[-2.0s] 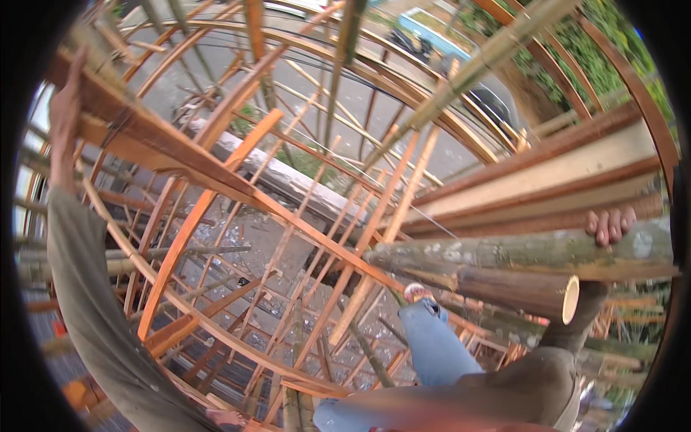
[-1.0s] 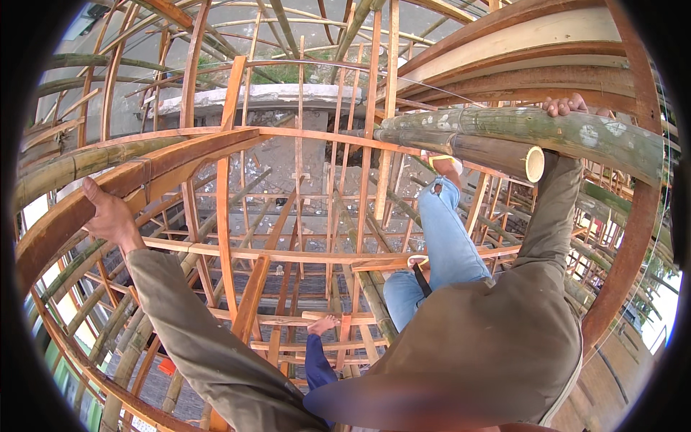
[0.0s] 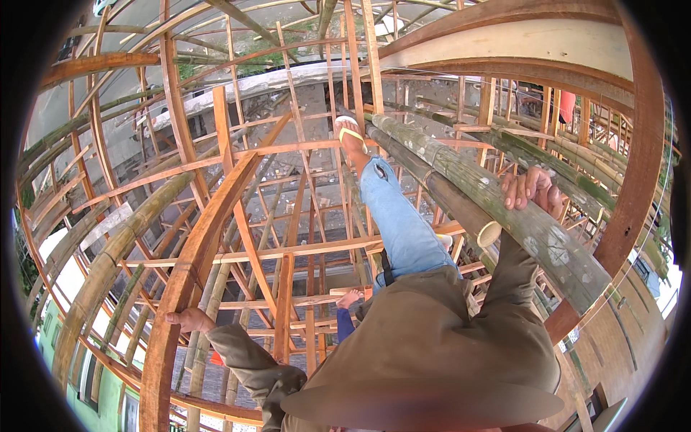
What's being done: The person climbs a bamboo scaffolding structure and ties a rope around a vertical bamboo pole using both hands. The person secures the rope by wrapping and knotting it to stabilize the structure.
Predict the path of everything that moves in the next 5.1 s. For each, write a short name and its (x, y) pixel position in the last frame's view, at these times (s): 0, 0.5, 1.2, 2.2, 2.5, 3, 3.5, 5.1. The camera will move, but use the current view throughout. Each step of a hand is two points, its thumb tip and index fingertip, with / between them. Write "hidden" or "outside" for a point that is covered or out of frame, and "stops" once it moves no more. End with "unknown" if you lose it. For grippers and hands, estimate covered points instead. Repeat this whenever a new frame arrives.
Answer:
left hand: (163, 313)/(168, 312) (172, 309)/(180, 307) (224, 280)/(222, 288) unknown
right hand: (564, 187)/(532, 196) (538, 162)/(500, 163) (537, 172)/(502, 162) (530, 257)/(534, 224) (518, 277)/(522, 247) (516, 312)/(519, 287) (520, 245)/(524, 261) (534, 267)/(527, 269)

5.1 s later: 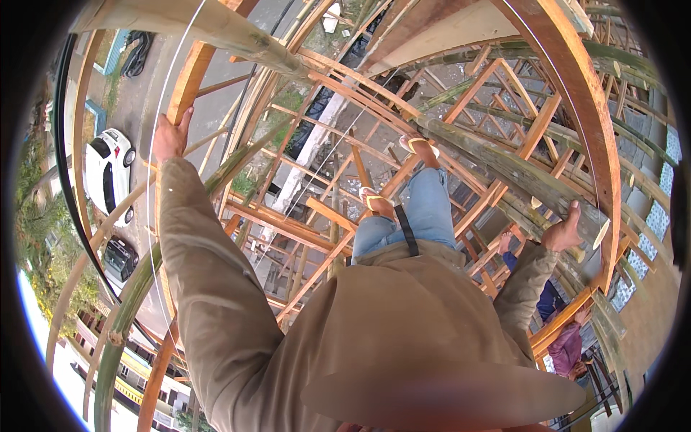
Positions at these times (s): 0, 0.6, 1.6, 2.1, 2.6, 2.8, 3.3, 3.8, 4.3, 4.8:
left hand: (192, 109)/(168, 124) (196, 101)/(173, 116) (204, 115)/(181, 128) (202, 118)/(181, 131) (211, 115)/(188, 123) (208, 111)/(176, 116) (242, 314)/(250, 303) unknown
right hand: (574, 200)/(573, 199) (581, 191)/(577, 186) (576, 196)/(579, 208) (565, 213)/(570, 230) unknown

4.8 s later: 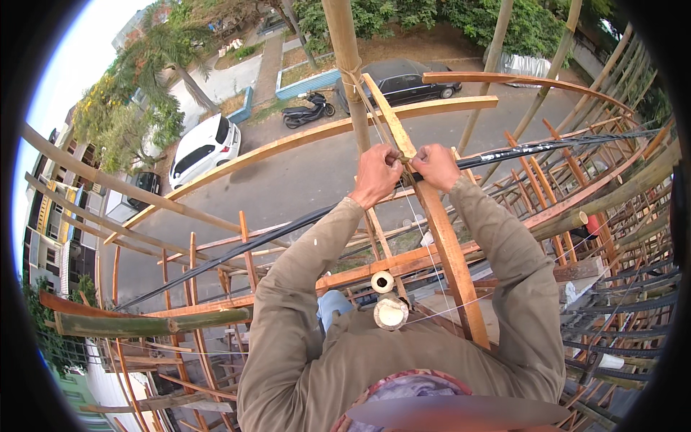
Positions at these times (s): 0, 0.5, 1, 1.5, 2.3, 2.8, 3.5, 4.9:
olive-brown rope: (406, 163) (407, 164) (413, 163) (412, 161) (422, 143) (401, 159) (402, 161) (402, 167)
left hand: (398, 161)/(395, 154) (402, 159)/(399, 156) (405, 160)/(402, 158) (401, 165)/(405, 158) (425, 177)/(413, 176) (328, 123)/(333, 139) (370, 165)/(370, 158) (400, 166)/(403, 158)
right hand: (412, 163)/(419, 165) (405, 158)/(410, 155) (414, 148)/(407, 138) (413, 143)/(407, 138) (433, 117)/(427, 118) (456, 98)/(448, 102) (399, 141)/(400, 142) (401, 158)/(407, 151)

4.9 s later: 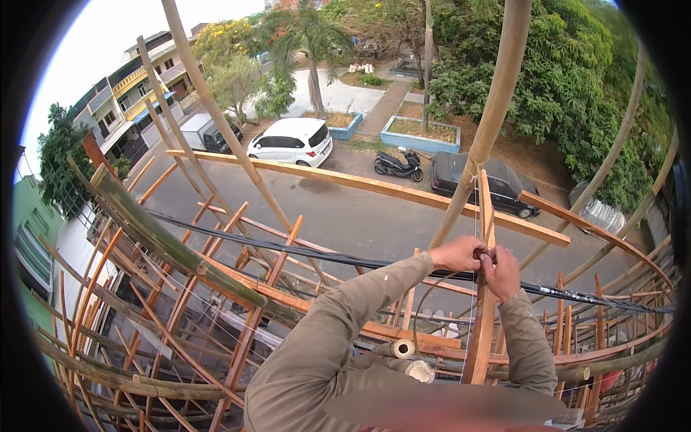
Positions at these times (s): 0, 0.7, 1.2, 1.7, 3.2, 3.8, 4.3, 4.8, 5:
left hand: (481, 263)/(485, 258) (481, 254)/(480, 251) (484, 257)/(482, 255) (478, 247)/(468, 250) (474, 253)/(471, 249) (478, 257)/(471, 261) (476, 258)/(469, 262) (478, 253)/(471, 254) (476, 253)/(471, 253)
right hand: (485, 257)/(492, 254) (509, 261)/(517, 248) (544, 240)/(551, 224) (546, 219)/(552, 217) (530, 227)/(529, 220) (482, 277)/(488, 271) (474, 286)/(482, 288) (481, 286)/(485, 295) (492, 274)/(486, 284)

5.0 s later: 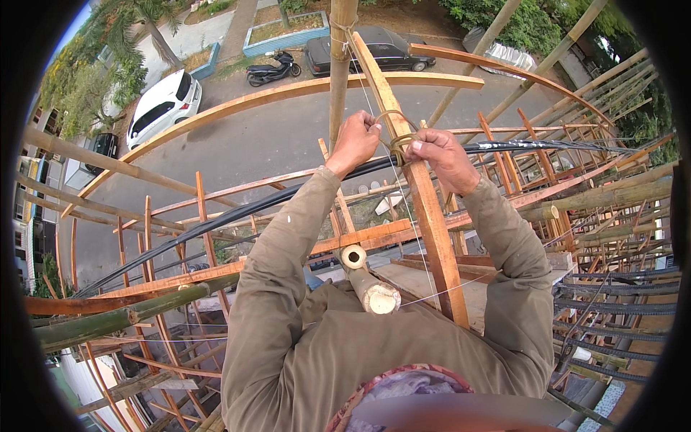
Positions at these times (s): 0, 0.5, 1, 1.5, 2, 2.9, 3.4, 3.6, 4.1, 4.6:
olive-brown rope: (398, 141) (401, 144) (420, 158) (404, 173) (398, 147) (403, 163) (408, 175) (407, 175) (421, 174) (422, 201)
black cable bundle: (374, 164) (374, 164) (374, 164) (374, 164) (374, 164) (394, 175) (393, 181) stops
left hand: (380, 126)/(373, 128) (380, 127)/(374, 129) (386, 129)/(380, 130) (395, 125)/(394, 115) (390, 132)/(391, 121) (394, 173)/(395, 163) (397, 183)/(395, 171) (390, 194)/(385, 175) (390, 195)/(378, 184) (391, 197)/(378, 187)
right hand: (409, 148)/(408, 159) (446, 133)/(429, 149) (541, 85)/(516, 83) (446, 208)/(443, 202) (408, 161)/(411, 156) (407, 176)/(407, 166) (415, 190)/(424, 184) (417, 189)/(424, 186) (438, 184)/(448, 180) (456, 216)/(466, 202)

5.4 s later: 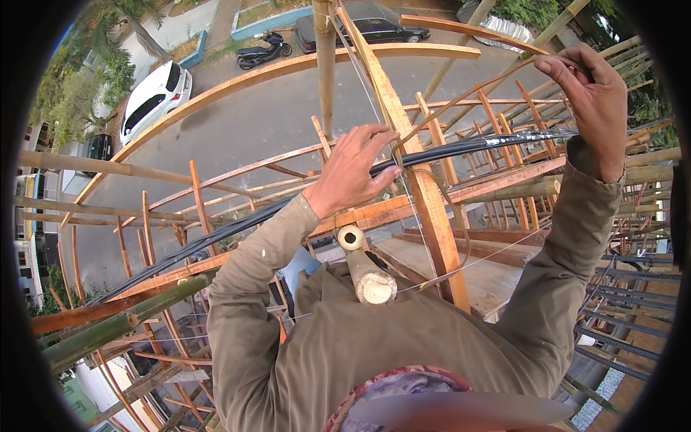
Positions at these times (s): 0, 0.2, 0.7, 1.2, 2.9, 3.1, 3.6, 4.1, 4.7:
olive-brown rope: (408, 140) (409, 123) (398, 151) (402, 164) (408, 162) (407, 161) (411, 165) (416, 156) (464, 178)
black cable bundle: (387, 166) (410, 162) (388, 194) (388, 200) (394, 211) stops
left hand: (401, 166)/(395, 140) (407, 133)/(400, 122) (383, 115)/(374, 120) (396, 118)/(399, 130) (354, 22)/(363, 27) (379, 47)/(385, 56) (390, 75)/(393, 87) (408, 42)/(410, 53) (381, 160)/(363, 171)
right hand: (543, 59)/(551, 58) (493, 23)/(515, 0) (429, 192)/(430, 181) (449, 215)/(454, 203) (433, 218)/(438, 207) (437, 183)/(437, 167) (435, 219)/(438, 208) (429, 191)/(433, 185) (502, 109)/(484, 108)

